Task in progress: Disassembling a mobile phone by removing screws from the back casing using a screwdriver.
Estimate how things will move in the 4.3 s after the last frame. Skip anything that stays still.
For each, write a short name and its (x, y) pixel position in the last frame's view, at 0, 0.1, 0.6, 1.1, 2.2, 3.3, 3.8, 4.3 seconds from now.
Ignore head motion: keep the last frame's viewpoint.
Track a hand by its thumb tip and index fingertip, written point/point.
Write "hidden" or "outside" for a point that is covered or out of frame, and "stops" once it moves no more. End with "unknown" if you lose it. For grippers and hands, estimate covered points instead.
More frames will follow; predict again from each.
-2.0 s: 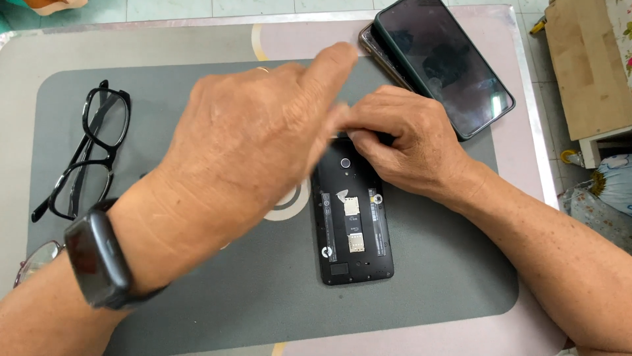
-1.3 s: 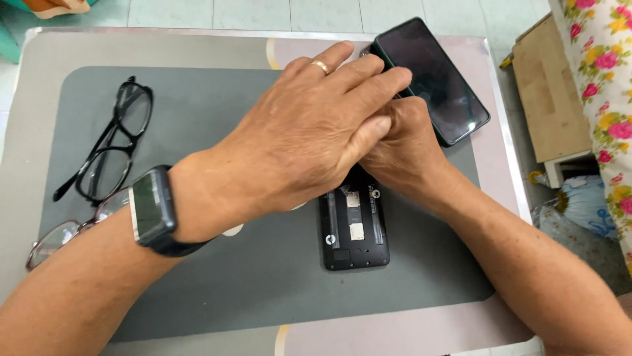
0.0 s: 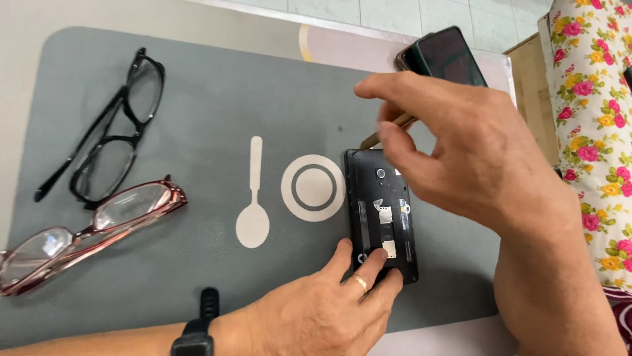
gold precision screwdriver: (391, 129) (393, 127) (400, 136) (392, 131) (388, 139) (404, 143) (398, 129) (397, 138)
left hand: (381, 312)/(381, 298) (381, 311)/(379, 299) (390, 319)/(380, 311) (380, 328)/(383, 322) (386, 349)/(378, 334) outside/(385, 321) (365, 349)/(384, 323) (392, 291)/(379, 285)
right hand: (399, 122)/(365, 93) (379, 110)/(374, 93) (380, 122)/(368, 109) (395, 132)/(356, 102) (398, 109)/(368, 109) (408, 147)/(349, 94) (395, 120)/(359, 95) (412, 127)/(365, 103)

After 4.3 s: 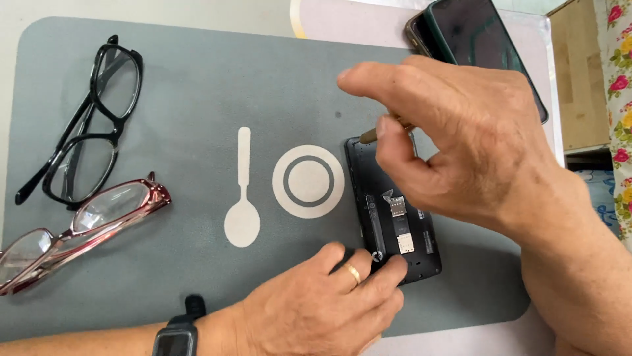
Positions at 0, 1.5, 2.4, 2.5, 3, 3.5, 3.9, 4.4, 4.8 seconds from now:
gold precision screwdriver: (393, 128) (408, 114) (404, 118) (401, 119) (397, 127) (402, 121) (404, 108) (399, 116) (403, 107)
black phone with back cover removed: (394, 210) (382, 201) stops
left hand: (390, 299)/(377, 290) (381, 293)/(376, 290) (374, 311)/(368, 295) (375, 319)/(373, 294) (368, 326)/(381, 297) (369, 322)/(380, 295) (376, 322)/(382, 297) (373, 317)/(380, 295) (369, 316)/(379, 298)
right hand: (412, 113)/(353, 87) (382, 97)/(377, 80) (386, 102)/(370, 89) (391, 109)/(358, 79) (412, 130)/(351, 94) (392, 106)/(365, 82) (398, 104)/(362, 66) (420, 115)/(356, 76) (414, 102)/(370, 52)

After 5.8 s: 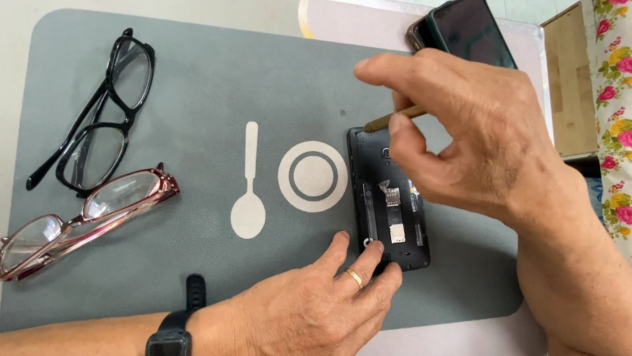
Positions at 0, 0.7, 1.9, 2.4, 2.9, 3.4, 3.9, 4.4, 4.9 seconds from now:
gold precision screwdriver: (405, 115) (400, 117) (409, 107) (454, 154) (409, 189) (406, 184) (405, 185) (406, 185) (405, 177)
left hand: (374, 311)/(380, 294) (379, 303)/(380, 284) (373, 305)/(380, 291) (368, 318)/(387, 288) (367, 322)/(381, 290) (368, 321)/(381, 291) (369, 320)/(383, 288) (371, 321)/(382, 289) (370, 314)/(383, 286)
right hand: (420, 115)/(368, 79) (419, 115)/(354, 89) (393, 94)/(380, 66) (471, 116)/(447, 101) (432, 165)/(408, 162) (432, 162)/(404, 158) (430, 163)/(404, 160) (433, 161)/(404, 158) (421, 151)/(394, 137)

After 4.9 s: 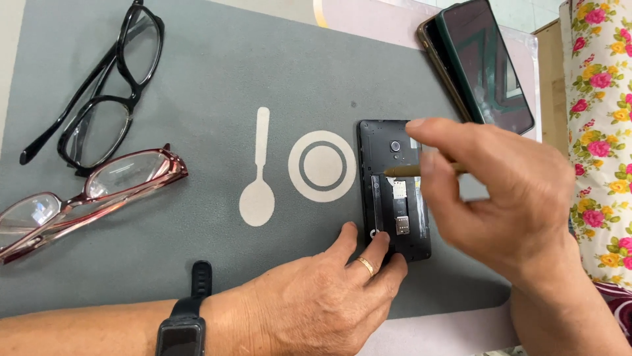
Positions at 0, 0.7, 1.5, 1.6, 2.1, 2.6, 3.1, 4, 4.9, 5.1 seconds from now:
right hand: (439, 146)/(414, 130) (441, 166)/(415, 148) (427, 168)/(417, 148) (422, 155)/(424, 141) (421, 166)/(423, 131) (423, 162)/(423, 148) (410, 178)/(419, 142) (424, 152)/(438, 129) (416, 162)/(438, 136) (437, 162)/(426, 142)

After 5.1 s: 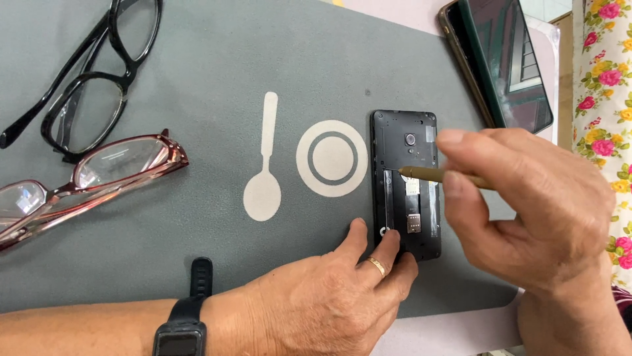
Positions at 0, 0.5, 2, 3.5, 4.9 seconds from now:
gold precision screwdriver: (442, 177) (445, 175) hidden (408, 116) (414, 117)
black phone with back cover removed: (406, 185) (405, 187) (377, 237) (402, 197) (398, 201)
left hand: (388, 314)/(394, 287) (386, 313)/(396, 285) (368, 280)/(374, 271) (358, 248)/(390, 229) (372, 273)/(382, 238)
right hand: (459, 162)/(448, 139) (448, 147)/(451, 133) (394, 177)/(396, 158) (422, 82)/(428, 40) (440, 98)/(413, 58)

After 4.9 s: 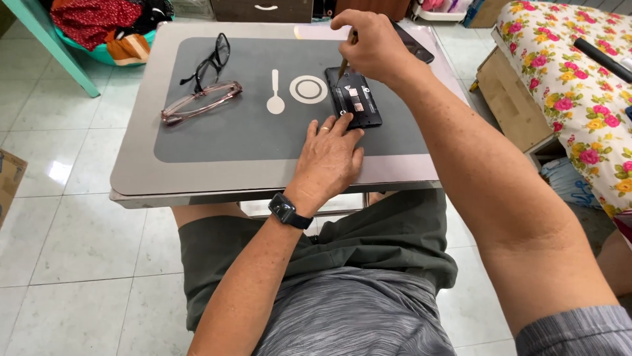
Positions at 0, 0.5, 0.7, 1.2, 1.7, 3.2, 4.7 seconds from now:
gold precision screwdriver: (347, 57) (345, 57) (346, 55) (348, 57) (346, 59) (343, 64) (342, 70)
right hand: (351, 42)/(333, 31) (352, 39)/(332, 26) (341, 42)/(336, 27) (354, 47)/(339, 24) (348, 44)/(334, 30) (344, 53)/(328, 40) (343, 44)/(342, 38)

